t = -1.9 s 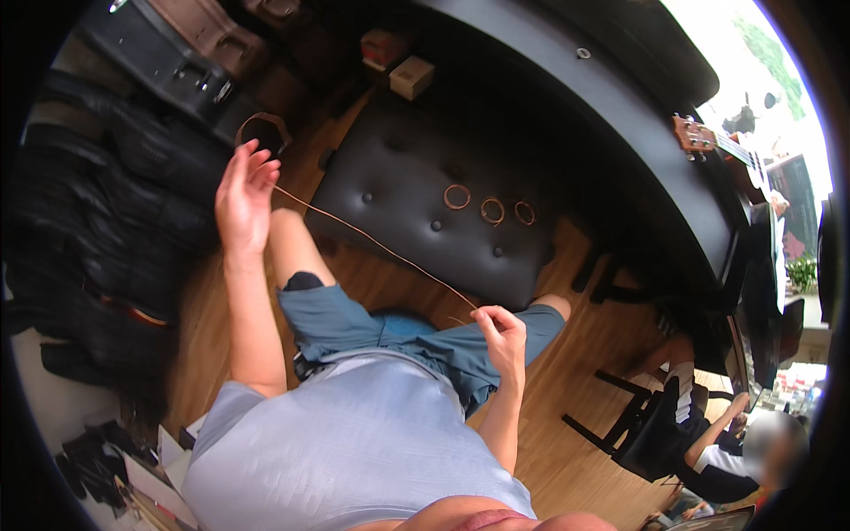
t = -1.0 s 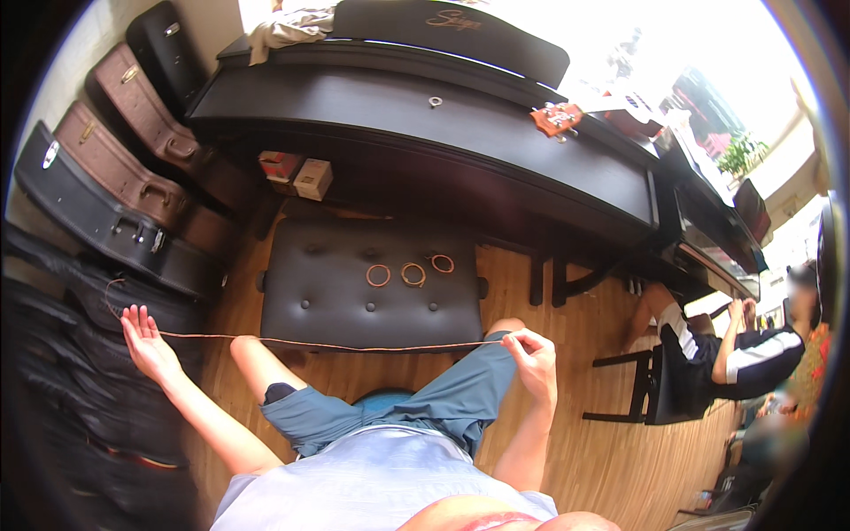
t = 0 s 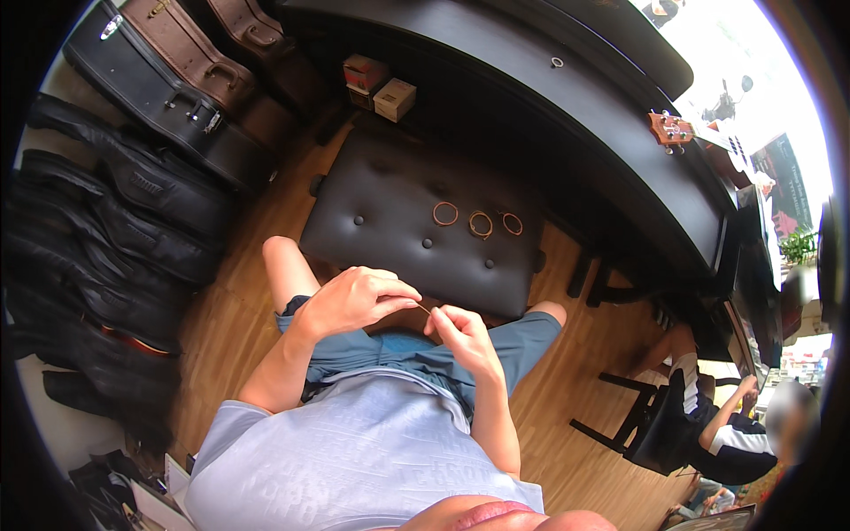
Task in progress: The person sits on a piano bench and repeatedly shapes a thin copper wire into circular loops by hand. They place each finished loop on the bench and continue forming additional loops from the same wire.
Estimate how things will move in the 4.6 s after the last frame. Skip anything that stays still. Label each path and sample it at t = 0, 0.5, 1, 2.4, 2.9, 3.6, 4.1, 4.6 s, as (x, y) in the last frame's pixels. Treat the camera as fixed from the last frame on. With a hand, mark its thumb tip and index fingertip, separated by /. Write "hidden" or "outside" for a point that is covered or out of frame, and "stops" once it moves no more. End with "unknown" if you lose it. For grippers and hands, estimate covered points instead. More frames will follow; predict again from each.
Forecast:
thin copper wire: (424, 308) (426, 293) (427, 299) (445, 299) (432, 321) (449, 319) (412, 327) (382, 334)
left hand: (414, 306)/(418, 294) (429, 283)/(435, 275) (418, 304)/(419, 296) (426, 299)/(432, 291) (436, 315)/(438, 305) (425, 312)/(431, 312) (429, 313)/(438, 322) (384, 316)/(390, 328)
right hand: (435, 312)/(428, 330) (493, 284)/(474, 291) (433, 307)/(425, 306) (455, 288)/(454, 279) (450, 282)/(456, 270) (489, 323)/(470, 334) (427, 291)/(428, 287) (392, 342)/(390, 352)

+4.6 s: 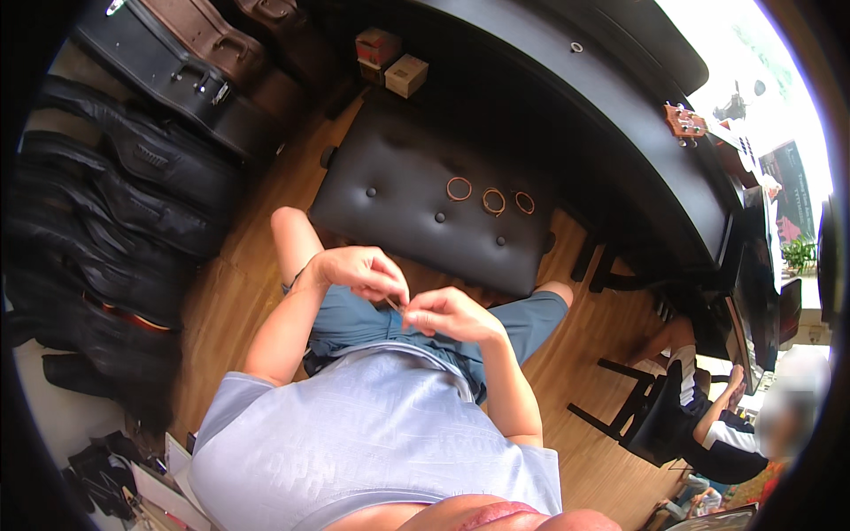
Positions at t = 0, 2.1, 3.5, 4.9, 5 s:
thin copper wire: (396, 307) (425, 273) (423, 268) (433, 272) (436, 273)
left hand: (398, 289)/(403, 302) (417, 256)/(424, 245) (417, 250)/(419, 261) (424, 260)/(425, 265) (427, 263)/(427, 268)
right hand: (407, 315)/(404, 325) (442, 258)/(428, 270) (449, 261)/(437, 260) (460, 274)/(462, 267) (461, 277)/(463, 269)

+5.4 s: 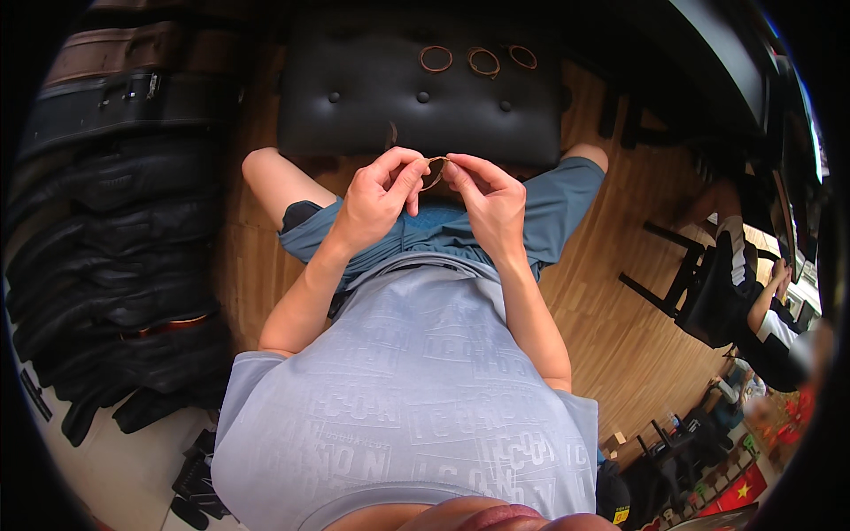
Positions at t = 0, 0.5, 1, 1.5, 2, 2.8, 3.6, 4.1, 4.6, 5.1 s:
thin copper wire: (432, 173) (422, 170) (415, 163) (417, 158) (420, 163) (422, 147) (397, 157) (391, 171) (412, 178) (411, 178)
left hand: (420, 165)/(427, 174) (409, 165)/(417, 171) (398, 157)/(405, 161) (392, 144)/(406, 146) (406, 153)/(416, 156) (400, 135)/(412, 141) (361, 147)/(381, 145) (365, 157)/(380, 158) (395, 165)/(405, 168) (394, 165)/(401, 172)
right hand: (449, 170)/(451, 156) (437, 178)/(428, 156) (435, 172)/(430, 156) (443, 153)/(436, 138) (446, 150)/(445, 142) (433, 161)/(435, 133) (451, 143)/(426, 146) (461, 154)/(442, 153) (423, 182)/(418, 159) (426, 169)/(420, 150)

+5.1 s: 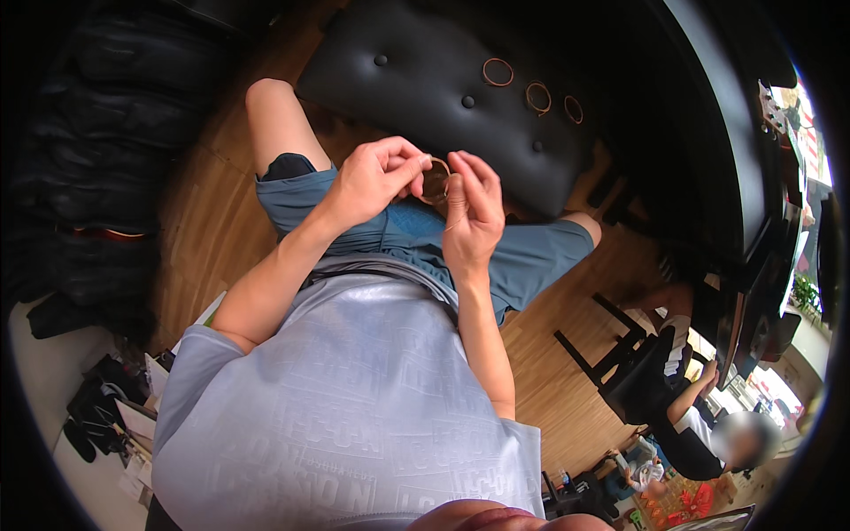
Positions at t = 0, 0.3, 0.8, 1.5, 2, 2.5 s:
thin copper wire: (436, 181) (422, 162) (429, 186) (431, 190) (437, 196) (429, 199)
left hand: (424, 160)/(425, 169) (412, 140)/(415, 147) (428, 159)/(433, 163) (432, 167)/(433, 176) (432, 174)/(435, 185) (422, 179)/(422, 184)
right hand: (456, 178)/(458, 156) (550, 181)/(538, 162) (501, 174)/(480, 173) (449, 196)/(447, 161) (435, 193)/(434, 168) (520, 144)/(505, 137)

